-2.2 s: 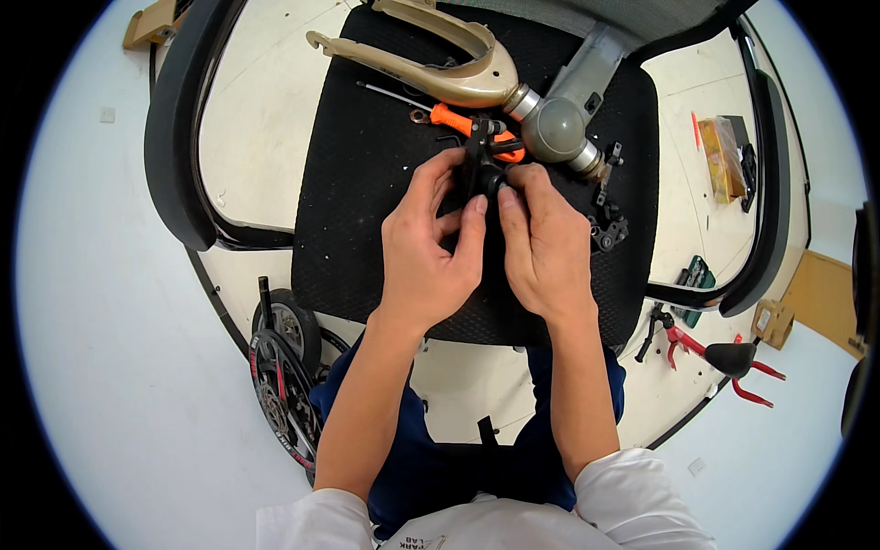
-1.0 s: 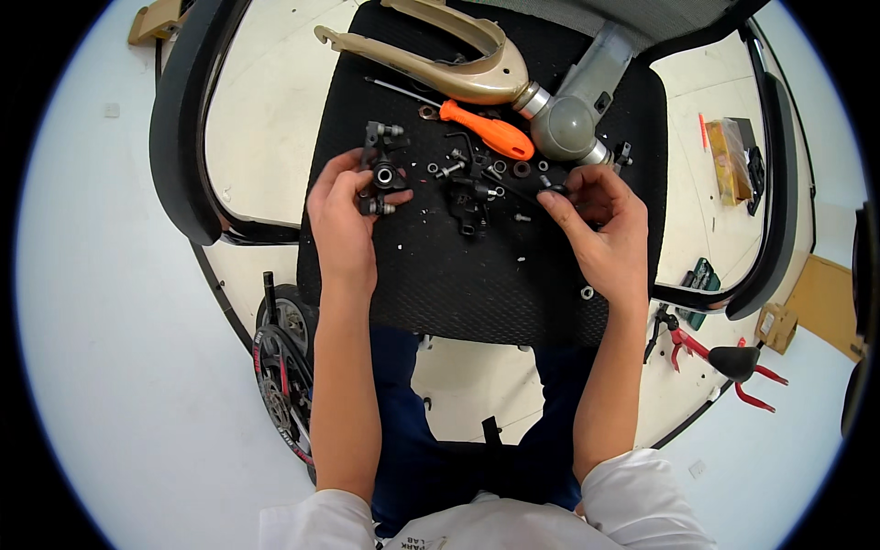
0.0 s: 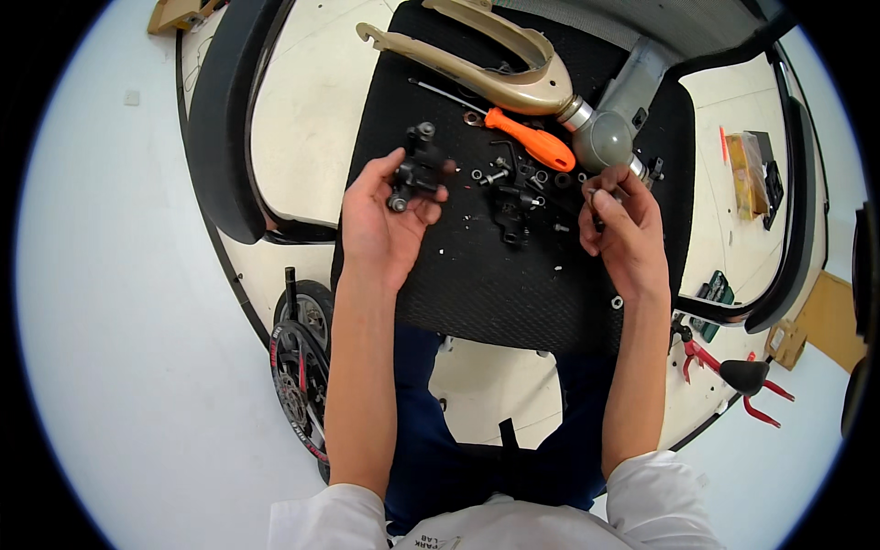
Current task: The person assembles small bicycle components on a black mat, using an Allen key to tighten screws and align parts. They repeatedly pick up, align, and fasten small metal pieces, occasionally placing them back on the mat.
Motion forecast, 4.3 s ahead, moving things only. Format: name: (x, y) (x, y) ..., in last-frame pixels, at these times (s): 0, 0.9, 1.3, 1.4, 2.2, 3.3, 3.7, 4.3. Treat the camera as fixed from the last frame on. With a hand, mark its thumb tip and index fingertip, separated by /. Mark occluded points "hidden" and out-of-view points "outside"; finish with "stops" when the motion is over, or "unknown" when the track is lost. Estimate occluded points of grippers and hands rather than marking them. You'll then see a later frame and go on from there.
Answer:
black brake caliper with mounting bracket: (418, 166) (452, 174) stops
black brake caliper body: (513, 216) (524, 223) (529, 226) (530, 227) (490, 274) (501, 271) (512, 281) (506, 259)
black caliper lever arm: (600, 210) (607, 205) (596, 203) (594, 209) (605, 209) (592, 210) (572, 212) (600, 191)
left hand: (392, 153)/(429, 154) (525, 215)/(528, 188) (538, 208)/(533, 191) (531, 211)/(525, 196) (481, 259)/(482, 247) (494, 261)/(477, 249) (495, 245)/(481, 232) (526, 233)/(519, 230)
right hand: (598, 192)/(595, 187) (612, 205)/(588, 186) (598, 212)/(589, 187) (596, 220)/(587, 197) (600, 218)/(598, 199) (594, 218)/(592, 194) (570, 222)/(571, 205) (588, 195)/(599, 192)

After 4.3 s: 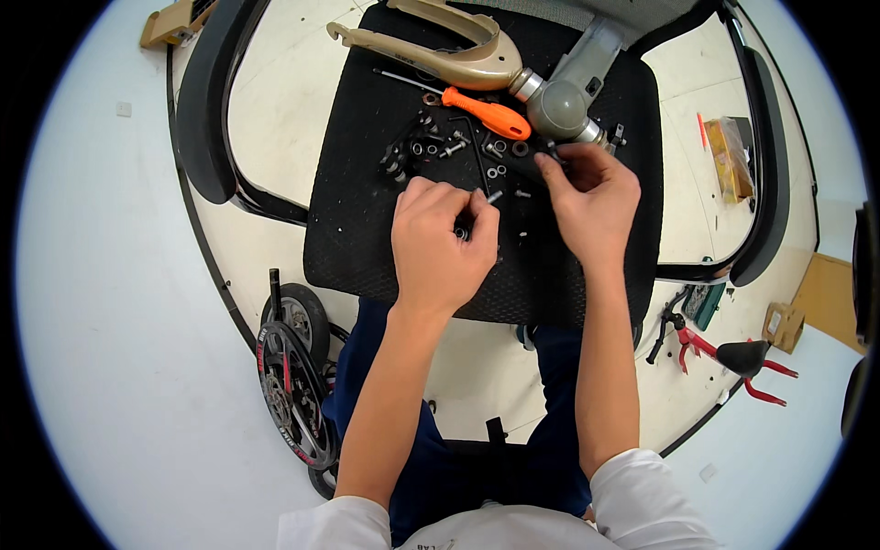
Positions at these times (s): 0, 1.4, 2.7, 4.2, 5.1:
black brake caliper body: (465, 224) (481, 180) (430, 191) (427, 190) (427, 203)
black caliper lever arm: (557, 155) (499, 189) (448, 202) (446, 198) (446, 218)
short silver bolt: (523, 194) hidden (520, 196) (532, 182) (458, 210)
left hand: (483, 198)/(476, 196) (464, 182)/(469, 155) (414, 179)/(422, 163) (417, 172)/(415, 173) (441, 190)/(418, 179)
right hand: (545, 159)/(557, 157) (516, 207)/(506, 173) (520, 203)/(522, 184) (532, 184)/(536, 168) (467, 221)/(469, 207)

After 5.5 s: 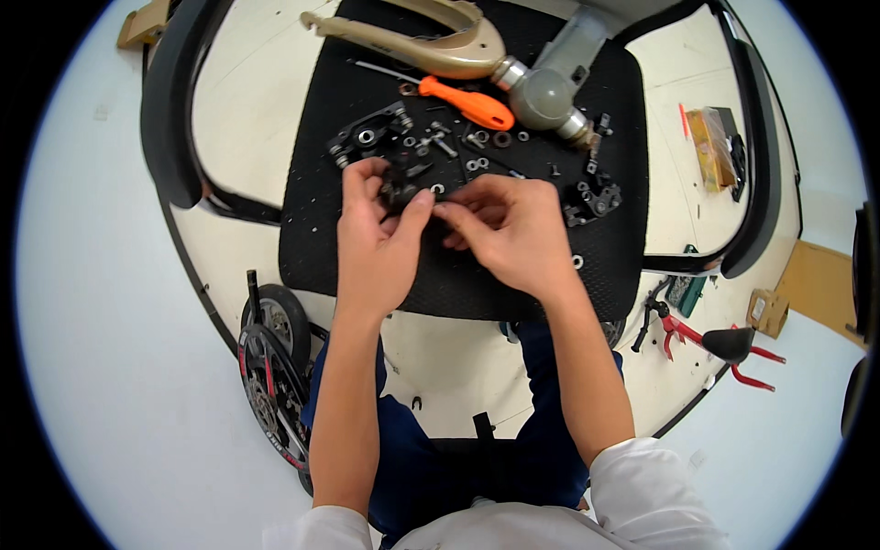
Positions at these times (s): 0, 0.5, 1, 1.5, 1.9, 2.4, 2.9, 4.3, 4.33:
black brake caliper body: (403, 188) (387, 191) (405, 189) (408, 188) (409, 186) (415, 186) (424, 180) (441, 186) (443, 186)
black caliper lever arm: (420, 207) (411, 199) (428, 203) (430, 200) (431, 207) (438, 196) hidden (467, 189) (468, 189)
short silver bolt: (439, 203) (481, 180) stops
small hex socket screw: (554, 169) (515, 183) (470, 201) (441, 195) (439, 196) (444, 186) hidden hidden hidden
left hand: (424, 192)/(394, 164) (402, 179)/(373, 165) (410, 180)/(389, 163) (418, 176)/(396, 166) (424, 178)/(399, 164) (424, 188)/(403, 165) (435, 191)/(411, 167) (436, 196)/(421, 167) (436, 196)/(422, 167)
right hand: (443, 211)/(454, 212) (538, 164)/(548, 149) (478, 188)/(467, 177) (451, 205)/(446, 194) (452, 202)/(446, 189) (455, 190)/(454, 183) (449, 177)/(468, 184) (475, 177)/(481, 184) (477, 175)/(481, 182)

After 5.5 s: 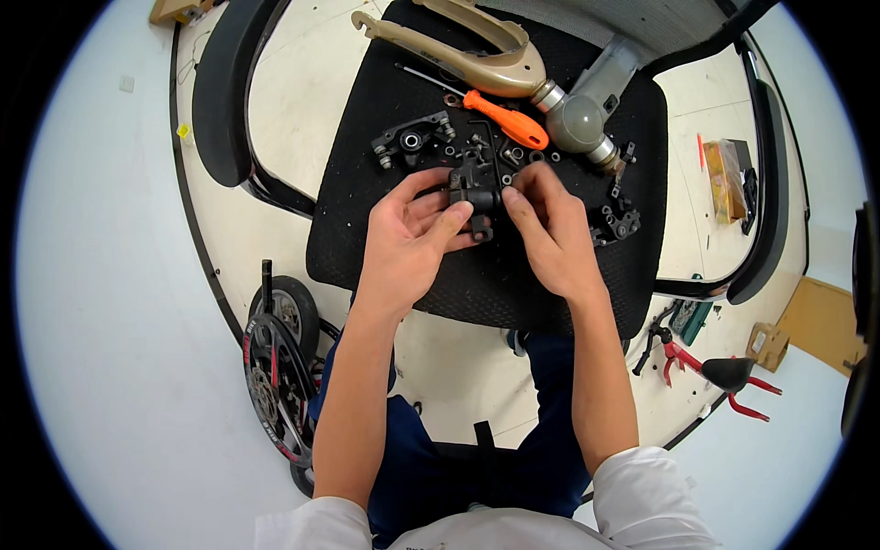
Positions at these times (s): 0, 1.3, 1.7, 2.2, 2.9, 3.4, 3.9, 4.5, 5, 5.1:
black caliper lever arm: hidden hidden (473, 214) (456, 220) (466, 215) (474, 211) (462, 212) (465, 212) (457, 219) (460, 219)
small hex socket screw: hidden hidden (480, 212) (462, 218) hidden hidden (468, 211) (473, 211) (461, 217) (463, 217)
right hand: (511, 197)/(515, 200) (470, 214)/(479, 208) (491, 215)/(489, 207) (472, 223)/(480, 220) (477, 217)/(479, 221) (481, 207)/(486, 215) (477, 218)/(478, 208) (480, 215)/(484, 214) (495, 203)/(502, 207) (535, 182)/(543, 177)

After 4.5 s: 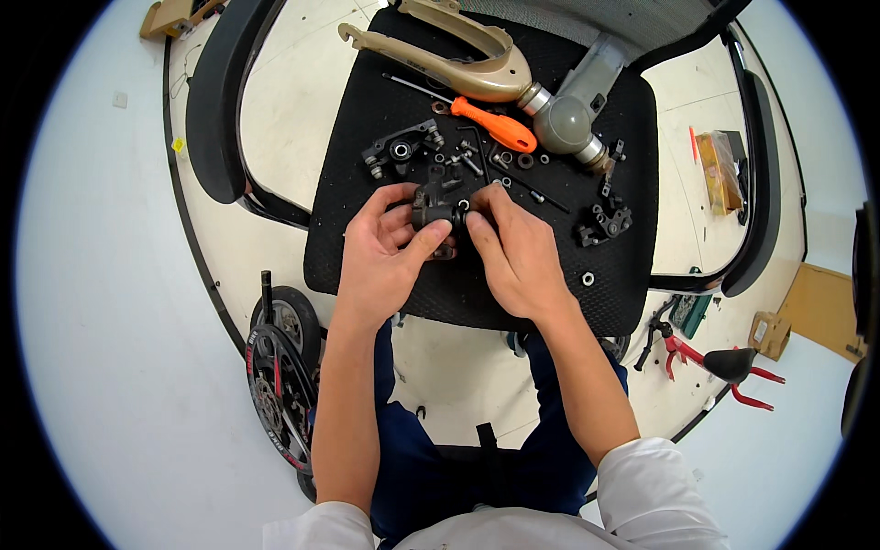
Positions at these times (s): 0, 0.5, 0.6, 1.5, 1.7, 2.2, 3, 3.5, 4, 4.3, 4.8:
black brake caliper body: (435, 209) (428, 209) (430, 207) (431, 201) (427, 202) (435, 198) (440, 203) (459, 216) (461, 239) (456, 248) (437, 223)
black caliper lever arm: (458, 217) (449, 224) (453, 224) (451, 210) (447, 208) (457, 208) (471, 221) (480, 230) (472, 250) (464, 260) (451, 232)
short black Allen key: (483, 157) (483, 157) (483, 157) (483, 160) (514, 173) (522, 179) (505, 194) (525, 202) (487, 233) (467, 249) (463, 251)
small hex socket screw: (465, 216) (454, 222) (456, 222) (449, 206) (446, 203) (458, 202) hidden hidden (469, 238) (464, 247) (462, 248)
left hand: (445, 222)/(428, 193) (445, 223)/(422, 195) (444, 221)/(423, 195) (428, 204)/(424, 183) (428, 202)/(420, 182) (439, 203)/(432, 188) (455, 212)/(440, 194) (469, 209)/(465, 208) (454, 191)/(468, 225) (452, 203)/(463, 240) (418, 188)/(420, 211)
right hand: (472, 219)/(476, 218) (486, 206)/(494, 210) (526, 184)/(534, 179) (490, 184)/(506, 182) (517, 163)/(514, 168) (499, 191)/(493, 184) (473, 211)/(473, 209) (571, 167)/(537, 176) (481, 234)/(484, 235) (472, 254)/(480, 244) (453, 220)/(465, 227)

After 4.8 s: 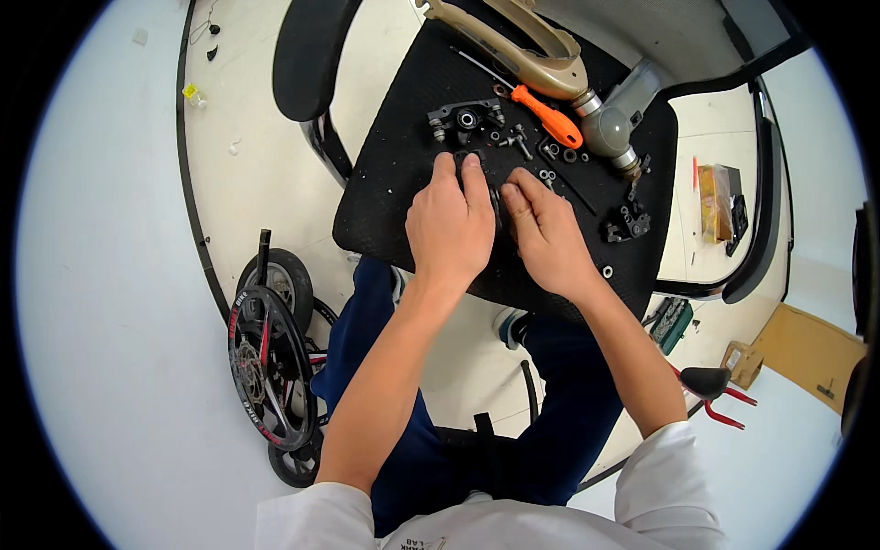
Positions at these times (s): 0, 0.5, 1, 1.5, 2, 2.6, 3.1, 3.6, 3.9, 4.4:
black brake caliper body: (484, 197) (480, 218) (490, 211) (506, 222) (512, 223) (504, 208) (501, 202) (496, 200) (492, 200) (507, 198)
black caliper lever arm: (496, 208) (493, 231) (508, 223) (520, 239) (526, 238) (521, 219) (520, 212) (515, 206) (512, 205) (523, 202)
short black Allen key: (518, 224) (521, 223) (524, 223) (544, 238) (549, 237) (543, 215) (542, 204) (536, 196) (532, 195) (542, 184)
small hex socket screw: (509, 223) (512, 222) (515, 221) (525, 237) (531, 237) (526, 216) (525, 208) (521, 201) hidden hidden
left hand: (475, 160)/(466, 183) (486, 182)/(496, 205) (528, 254)/(519, 172) (537, 277)/(534, 174) (552, 272)/(536, 174) (551, 247)/(518, 184) (542, 241)/(516, 175) (536, 229)/(509, 172) (531, 229)/(502, 175) (508, 166)/(516, 166)
right hand: (504, 195)/(510, 204) (501, 230)/(512, 219) (521, 231)/(518, 214) (531, 246)/(539, 222) (544, 247)/(558, 229) (538, 227)/(549, 213) (537, 214)/(545, 198) (531, 205)/(537, 189) (524, 203)/(530, 195) (532, 194)/(542, 193)

